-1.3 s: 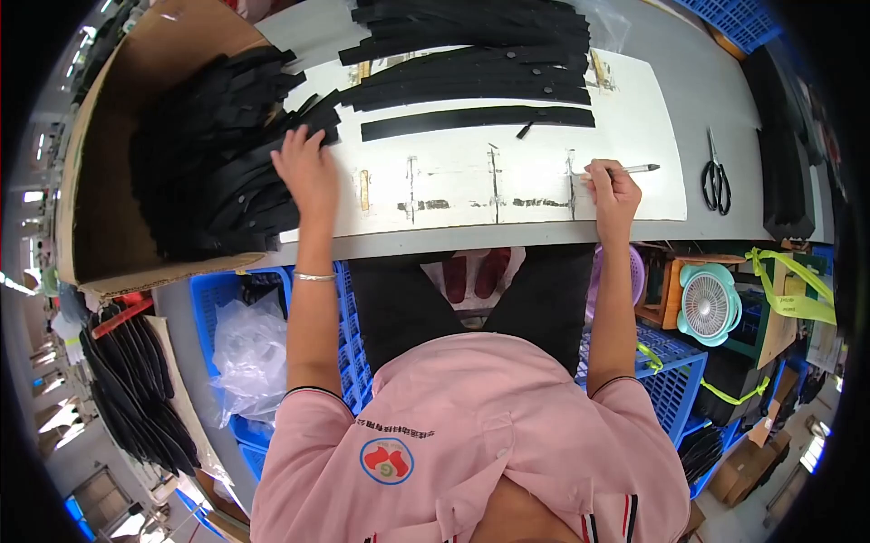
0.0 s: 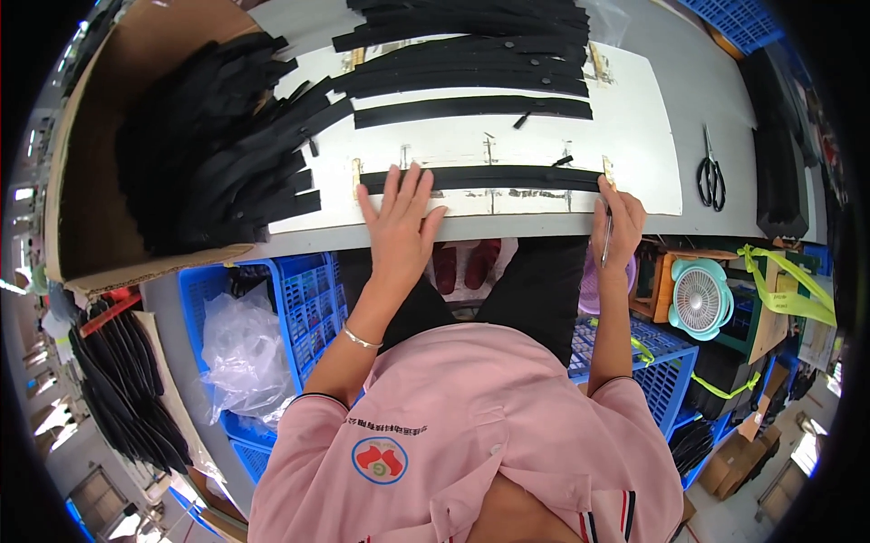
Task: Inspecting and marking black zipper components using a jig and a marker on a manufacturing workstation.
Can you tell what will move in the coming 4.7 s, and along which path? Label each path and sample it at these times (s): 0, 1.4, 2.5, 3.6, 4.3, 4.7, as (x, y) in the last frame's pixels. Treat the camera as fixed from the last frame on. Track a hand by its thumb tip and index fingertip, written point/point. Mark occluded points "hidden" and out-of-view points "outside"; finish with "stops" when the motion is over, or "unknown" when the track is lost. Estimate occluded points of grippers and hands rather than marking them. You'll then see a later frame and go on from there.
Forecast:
marker pen: (606, 233) (451, 165) (533, 162) (613, 175) (601, 171) (596, 175)
left hand: (438, 210)/(429, 174) (429, 215)/(400, 176) (468, 218)/(449, 173) (484, 216)/(480, 181) (552, 186)/(556, 176) (554, 187)/(557, 176)
right hand: (597, 200)/(603, 182) (415, 168)/(418, 170) (502, 154)/(502, 159) (581, 163)/(569, 167) (574, 157)/(569, 160) (573, 159)/(570, 163)

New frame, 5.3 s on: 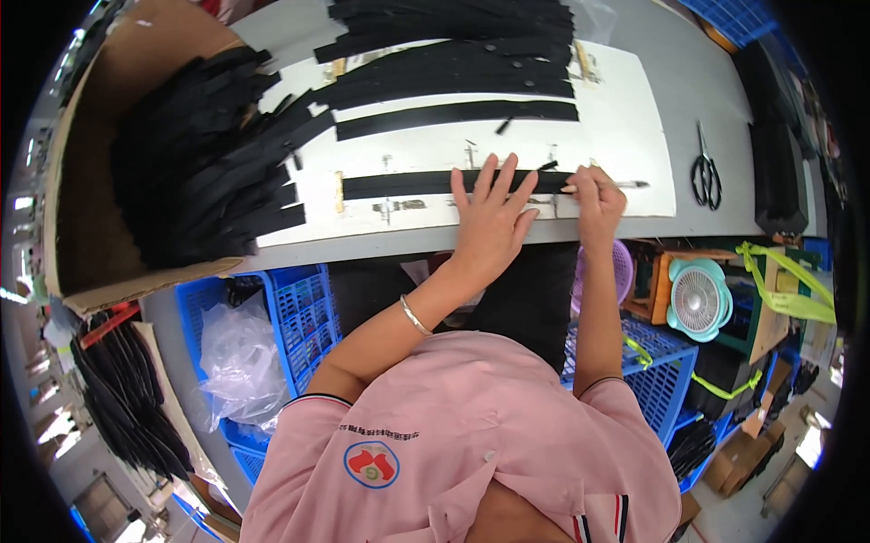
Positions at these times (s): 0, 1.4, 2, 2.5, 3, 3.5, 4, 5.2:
marker pen: (609, 186) (539, 250) (595, 240) (567, 214) (434, 170) (426, 177) (451, 179) (510, 176)
black zipper: (465, 181) (457, 109) stops
black zipper: hidden (421, 199) (467, 181) (467, 185) (473, 184) (470, 184) stops
left hand: (531, 214)/(533, 178) (498, 188)/(498, 173) (412, 221)/(393, 185) (408, 230)/(383, 193) (413, 229)/(381, 190) (413, 229)/(381, 191) (411, 229)/(381, 191) (471, 236)/(457, 197)
right hand: (573, 171)/(565, 180) (521, 202)/(527, 179) (583, 204)/(585, 182) (542, 189)/(539, 172) (397, 177)/(401, 173) (395, 186)/(398, 184) (412, 188)/(413, 191) (476, 175)/(479, 182)

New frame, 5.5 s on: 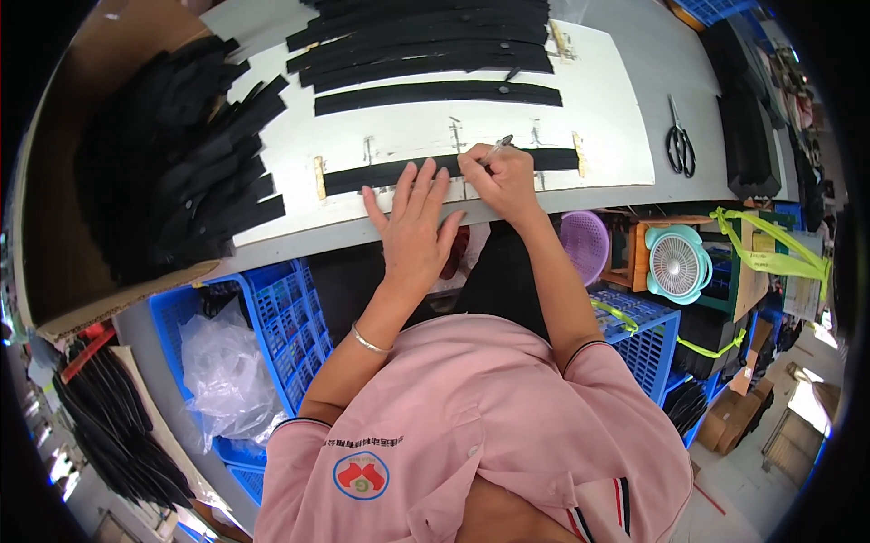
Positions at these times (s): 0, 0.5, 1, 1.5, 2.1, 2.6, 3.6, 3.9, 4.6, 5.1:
marker pen: (492, 153) (574, 145) (563, 147) (562, 151) (603, 154) (598, 147) (543, 219) (585, 210) (441, 143) (407, 147)
black zipper: (450, 166) (450, 165) (444, 167) (443, 166) (442, 111) (438, 103) stops
black zipper: hidden hidden hidden hidden hidden hidden (405, 167) (447, 161) stops
left hand: (458, 215)/(444, 176) (463, 210)/(452, 175) (527, 169)/(524, 157) (523, 166)/(521, 156) (509, 145)/(502, 111) (283, 215)/(285, 178) (475, 197)/(468, 155) (420, 209)/(393, 168) (398, 210)/(363, 172) unknown
right hand: (463, 159)/(465, 164) (546, 136)/(540, 140) (539, 137)/(535, 141) (535, 147)/(534, 153) (571, 139)/(560, 145) (569, 133)/(559, 138) (523, 182)/(527, 155) (569, 177)/(571, 153) (396, 154)/(392, 153) (375, 157)/(382, 156)

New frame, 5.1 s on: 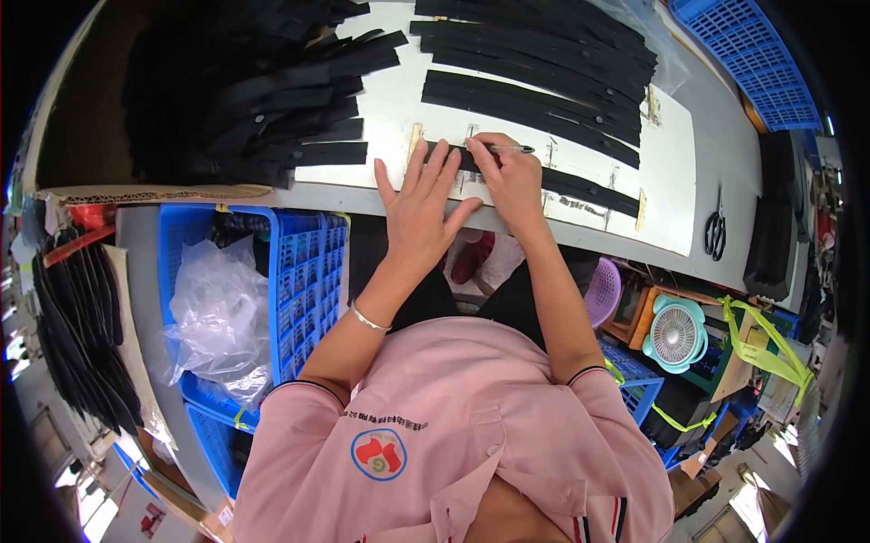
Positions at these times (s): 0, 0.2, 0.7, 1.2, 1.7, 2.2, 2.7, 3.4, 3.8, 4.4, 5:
marker pen: (500, 148) (502, 150) (494, 156) (582, 170) (573, 167) (570, 174) (602, 191) (631, 199) (630, 201) (655, 215) (656, 207)
black zipper: (535, 176) (535, 176) (531, 175) (531, 175) (532, 176) (531, 177) (532, 176) (527, 176) (528, 176) (526, 176) (545, 110)
right hand: (470, 145)/(473, 147) (470, 148)/(472, 149) (465, 163)/(466, 161) (552, 159)/(551, 163) (549, 158)/(549, 162) (541, 171)/(542, 177) (572, 176)/(564, 182) (610, 183)/(605, 184) (610, 187)/(604, 189) (628, 197)/(619, 198) (632, 188)/(624, 187)

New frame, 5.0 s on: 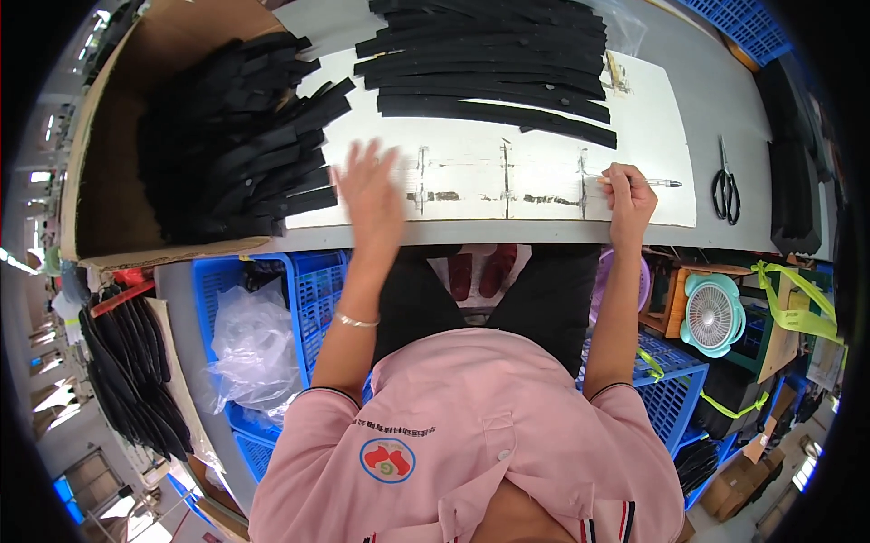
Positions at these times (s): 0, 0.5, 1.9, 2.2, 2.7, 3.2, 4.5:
marker pen: (643, 182) (638, 170) (603, 238) (600, 234) (477, 153) (461, 159) (546, 155)
left hand: (387, 181)/(394, 151) (326, 187)/(318, 177) (442, 202)/(421, 171) (445, 208)/(425, 176) (451, 208)/(421, 173) (452, 209)/(413, 173) (492, 201)/(479, 168)
right hand: (613, 168)/(605, 169) (610, 159)/(602, 161) (597, 207)/(616, 184) (585, 192)/(593, 171) (438, 156)/(442, 156) (431, 159)/(438, 156) (513, 152)/(515, 156)

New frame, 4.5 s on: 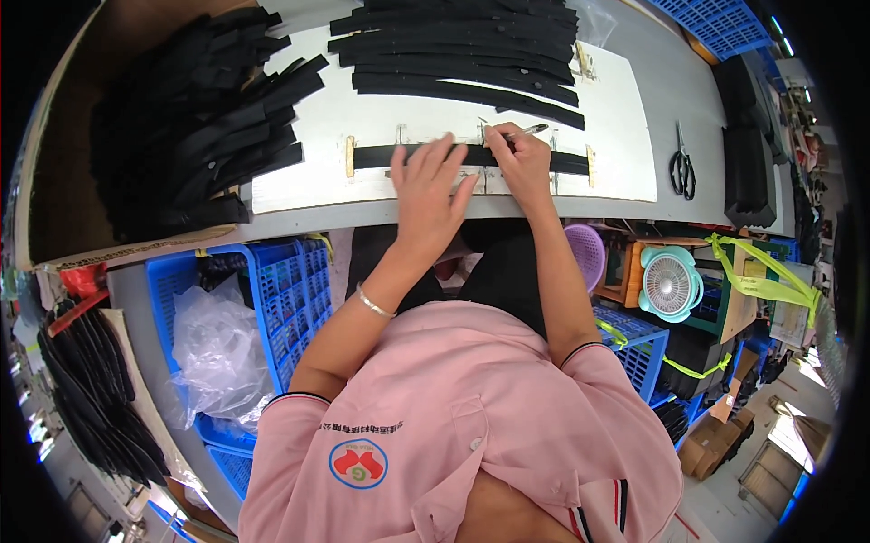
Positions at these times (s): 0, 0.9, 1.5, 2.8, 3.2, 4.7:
marker pen: (518, 134) (507, 141) (582, 144) (597, 164) (598, 157) (595, 149)
black zipper: (470, 155) (476, 153) (472, 156) (471, 153) (458, 63) (471, 76)
pile of black zippers: (462, 41) (462, 41) (462, 41) (462, 41) (459, 12) (466, 13)
left hand: (468, 178)/(455, 146) (470, 164)/(469, 157) (532, 167)/(534, 157) (537, 159)/(536, 123) (525, 72)/(521, 40) (260, 169)/(252, 155)
right hand: (487, 131)/(486, 135) (484, 146)/(484, 154) (557, 136)/(551, 143) (564, 152)/(559, 160) (570, 145)/(562, 153) (567, 138)/(560, 146)

